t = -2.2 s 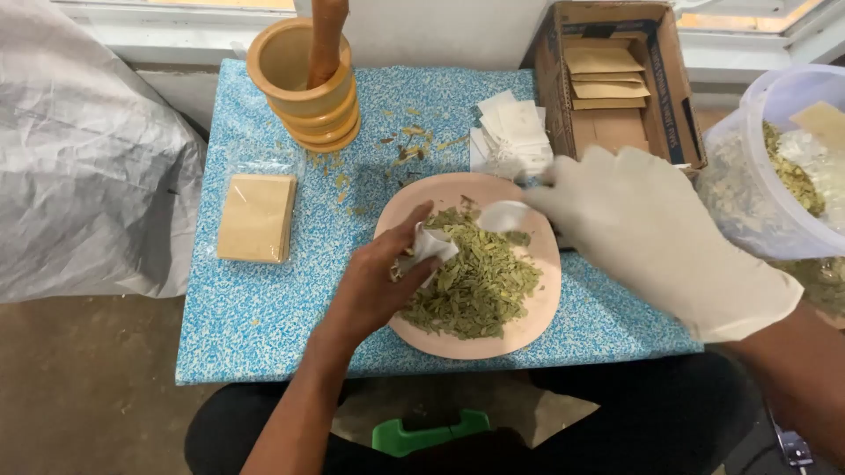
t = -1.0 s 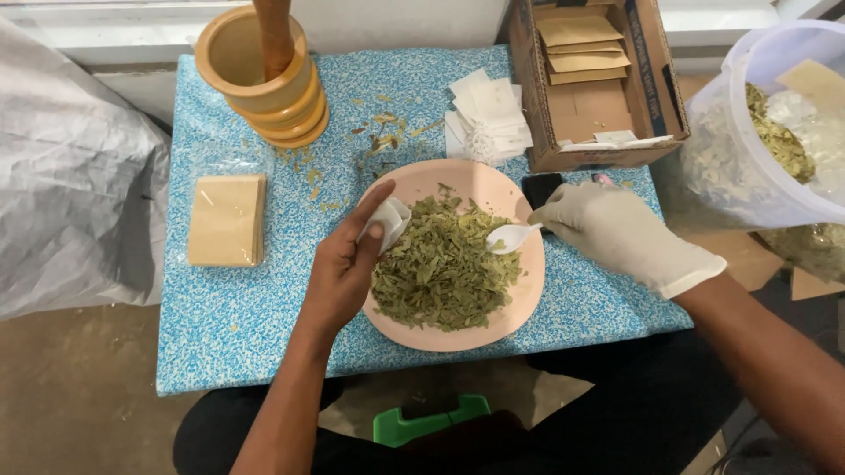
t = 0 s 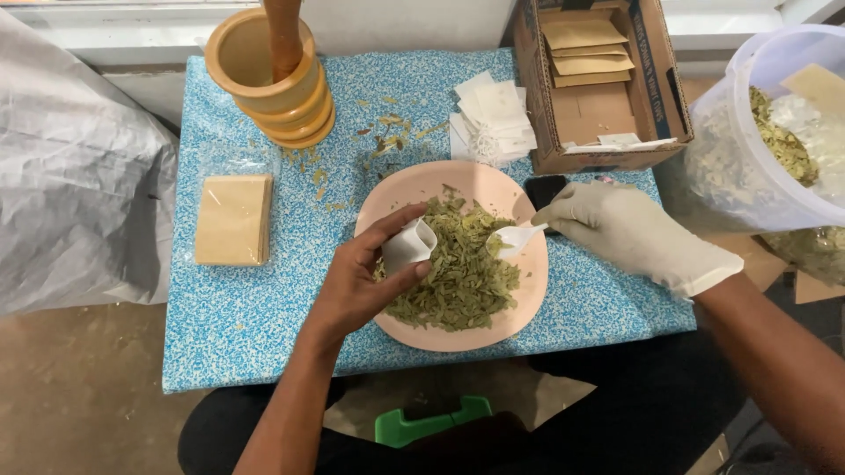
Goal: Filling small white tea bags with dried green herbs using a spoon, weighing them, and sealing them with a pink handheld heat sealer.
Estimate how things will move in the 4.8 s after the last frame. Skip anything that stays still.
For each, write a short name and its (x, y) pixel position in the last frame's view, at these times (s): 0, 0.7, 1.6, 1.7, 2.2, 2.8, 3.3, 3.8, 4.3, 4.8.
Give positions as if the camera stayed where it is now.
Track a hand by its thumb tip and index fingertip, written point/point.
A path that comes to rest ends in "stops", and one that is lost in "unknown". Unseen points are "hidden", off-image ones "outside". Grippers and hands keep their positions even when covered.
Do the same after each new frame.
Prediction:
white plastic spoon: (520, 236) (479, 227) (534, 210) (529, 209) (503, 226) (510, 211) (469, 228) (506, 233) (537, 237) (518, 261)
small white tea bag: (409, 245) (421, 259) (408, 248) (410, 247) (407, 252) (413, 256) (419, 261) (419, 255) (391, 237) (393, 236)
left hand: (429, 272)/(422, 215) (445, 280)/(443, 221) (436, 270)/(415, 194) (437, 275)/(413, 193) (440, 276)/(418, 198) (440, 273)/(432, 203) (442, 277)/(436, 201) (438, 273)/(422, 194) (426, 249)/(396, 189) (427, 250)/(379, 173)
right hand: (552, 222)/(540, 226) (514, 215)/(489, 207) (566, 198)/(552, 197) (566, 193)/(566, 207) (526, 222)/(516, 224) (548, 203)/(521, 201) (500, 223)/(476, 210) (511, 211)/(480, 248) (573, 226)/(553, 219) (540, 253)/(528, 254)

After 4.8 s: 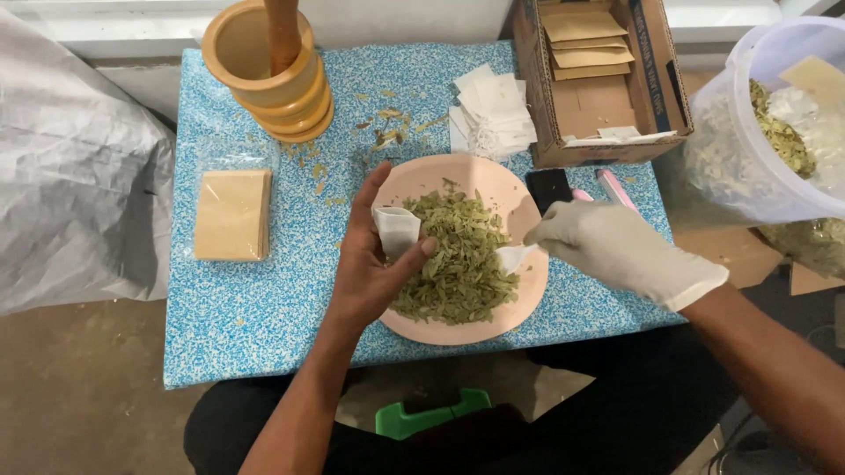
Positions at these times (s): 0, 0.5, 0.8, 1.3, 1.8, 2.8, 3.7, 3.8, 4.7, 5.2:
white plastic spoon: (520, 255) (513, 233) (488, 223) (450, 226) (512, 206) hidden hidden hidden (476, 246) (476, 246)
small white tea bag: (396, 230) (421, 253) (427, 260) (431, 257) (413, 237) (436, 222) (435, 221) (433, 229) (361, 210) (350, 217)
pink plate of dried green herbs: (454, 249) (454, 249) (454, 249) (454, 249) (454, 249) (454, 249) (454, 249) (454, 249) (451, 250) (423, 255)
left hand: (430, 243)/(382, 166) (452, 269)/(420, 182) (453, 278)/(431, 188) (438, 289)/(416, 181) (423, 259)/(369, 167) (430, 249)/(414, 193) (420, 227)/(421, 223) (428, 231)/(420, 230) (363, 209)/(334, 184) (354, 215)/(327, 171)
right hand: (543, 246)/(531, 248) (554, 226)/(533, 215) (541, 202)/(508, 200) (545, 185)/(492, 201) (560, 211)/(544, 194) (455, 227)/(457, 211) (460, 212)/(455, 197) (458, 224)/(450, 211) (533, 252)/(541, 225) (546, 243)/(543, 212)

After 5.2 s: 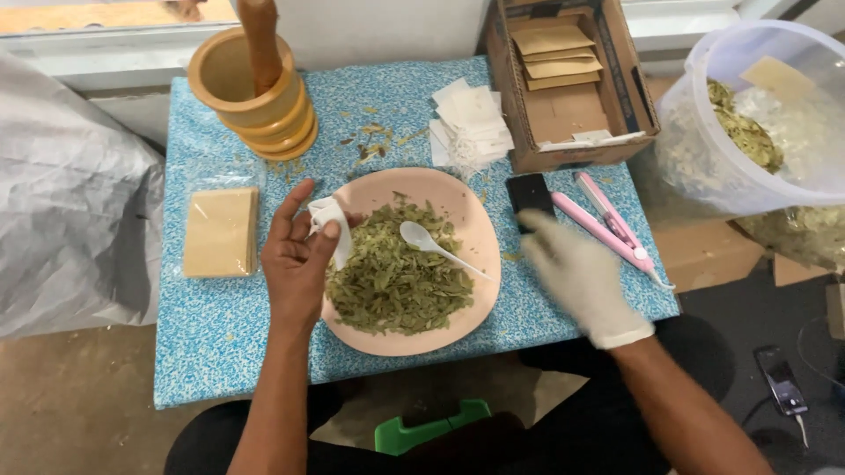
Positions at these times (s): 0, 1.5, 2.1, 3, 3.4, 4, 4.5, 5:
small white tea bag: (331, 227) (335, 230) (330, 231) (347, 234) (377, 239) (419, 256) (528, 177) (519, 184)
pink handheld heat sealer: (607, 227) (608, 219) (612, 225) (631, 236) stops
left hand: (335, 225)/(307, 184) (340, 230)/(300, 181) (338, 234)/(295, 183) (356, 238)/(325, 182) (355, 221)/(363, 180) (410, 252)/(425, 228) (339, 224)/(345, 200) (353, 221)/(359, 204)
right hand: (525, 244)/(521, 214) (596, 248)/(619, 207) (601, 258)/(627, 217) (524, 237)/(531, 214) (471, 256)/(444, 243) (441, 258)/(435, 250) (557, 189)/(550, 180) (546, 184)/(542, 172)

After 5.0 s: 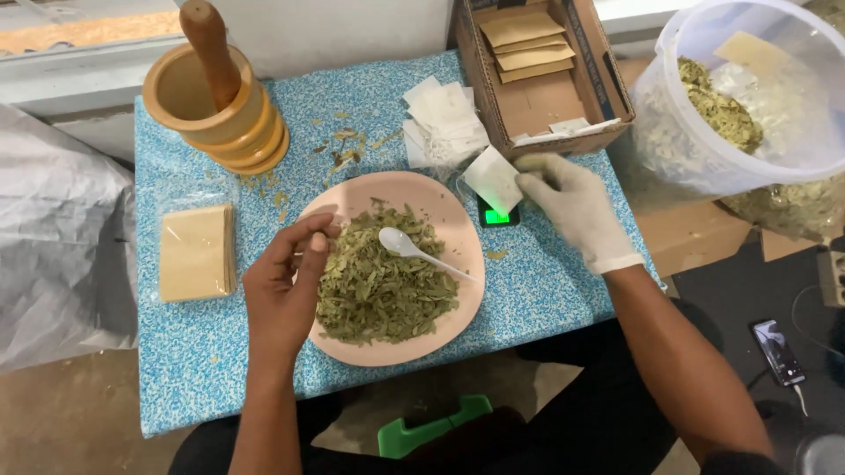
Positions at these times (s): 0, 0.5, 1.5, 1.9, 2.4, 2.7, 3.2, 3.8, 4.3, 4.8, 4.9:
small white tea bag: (494, 179) (493, 188) (491, 189) (481, 184) (472, 184) (476, 174) (465, 271) (421, 268) (404, 268) (402, 252) (404, 251)
left hand: (320, 236)/(326, 216) (305, 238)/(308, 214) (282, 237)/(284, 214) (286, 237)/(285, 215) (282, 238)/(284, 215) (292, 239)/(296, 213) (422, 285)/(394, 224) (398, 271)/(392, 262) (399, 261)/(389, 261) (387, 254)/(392, 249) (390, 256)/(390, 252)
right hand: (521, 178)/(516, 166) (519, 220)/(511, 205) (535, 197)/(522, 189) (496, 196)/(504, 182) (475, 213)/(486, 188) (488, 176)/(490, 178) (446, 246)/(432, 260) (429, 252)/(427, 243) (415, 264)/(420, 248) (404, 246)/(406, 228) (410, 252)/(403, 231)

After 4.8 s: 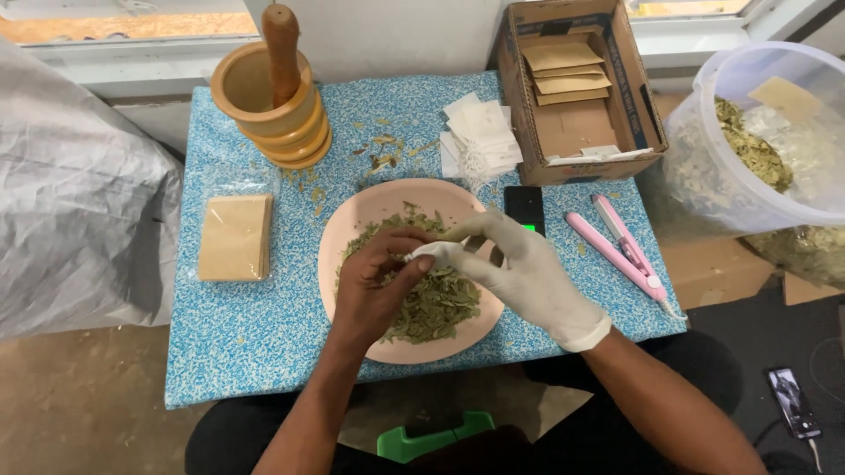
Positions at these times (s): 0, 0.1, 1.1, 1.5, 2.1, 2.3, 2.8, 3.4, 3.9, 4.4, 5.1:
small white tea bag: (437, 255) (438, 254) (451, 240) (444, 238) (471, 220) (453, 266) (446, 257) (452, 254) (455, 259) (394, 245) (411, 240)
pink handheld heat sealer: (619, 249) (619, 249) (619, 249) (619, 249) (619, 249) (619, 249) (619, 249) (619, 249) (619, 249) (619, 249) (597, 217)
left hand: (425, 254)/(429, 251) (427, 257)/(426, 253) (261, 208)/(277, 204) (296, 210)/(310, 217) (410, 250)/(418, 213) (450, 267)/(460, 222) (427, 255)/(435, 266) (455, 269)/(453, 252) (421, 240)/(444, 230) (373, 238)/(380, 233) (390, 241)/(393, 227)
right hand: (443, 248)/(443, 232) (447, 254)/(441, 235) (557, 226)/(542, 211) (445, 275)/(460, 239) (485, 226)/(469, 229) (456, 263)/(445, 263) (454, 255)/(454, 237) (466, 237)/(462, 231) (465, 242)/(466, 236) (616, 227)/(638, 208) (615, 253)/(607, 208)

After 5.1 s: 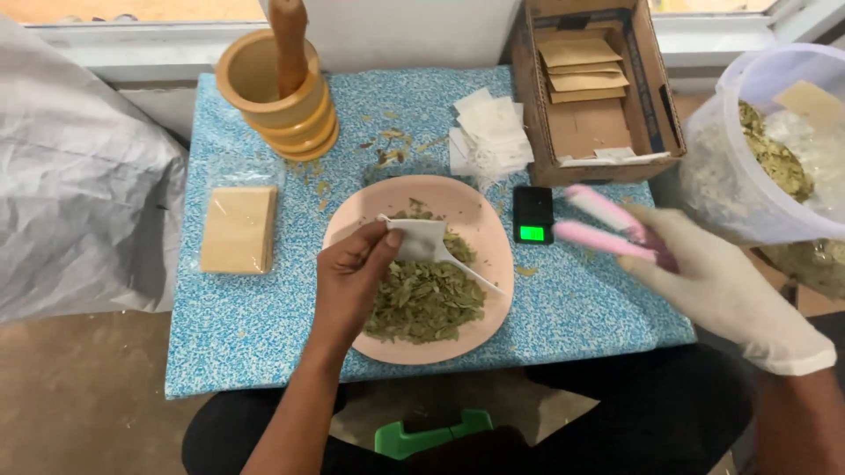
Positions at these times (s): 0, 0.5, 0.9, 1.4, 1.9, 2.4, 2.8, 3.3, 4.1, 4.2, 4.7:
small white tea bag: (416, 239) (427, 231) (437, 223) (421, 218) (411, 222) (416, 225) (424, 225) (434, 226) (446, 232) (449, 236) (469, 252)
pink handheld heat sealer: (617, 231) (497, 234) (517, 213) (565, 185) (634, 146) (633, 156) (594, 182) (565, 200) (527, 223) (512, 229) (501, 236)
left hand: (394, 240)/(398, 224) (411, 238)/(420, 231) (424, 226)/(427, 217) (412, 226)/(402, 191) (404, 234)/(386, 191) (412, 237)/(387, 194) (413, 235)/(389, 192) (424, 238)/(395, 187) (431, 246)/(430, 219) (445, 254)/(421, 199) (456, 262)/(444, 210)
right hand: (625, 261)/(619, 214) (501, 258)/(485, 212) (527, 235)/(507, 192) (569, 211)/(550, 168) (632, 177)/(624, 134) (629, 189)/(609, 141) (589, 212)/(565, 177) (565, 228)/(543, 200) (529, 251)/(503, 226) (515, 255)/(502, 212) (504, 256)/(488, 224)

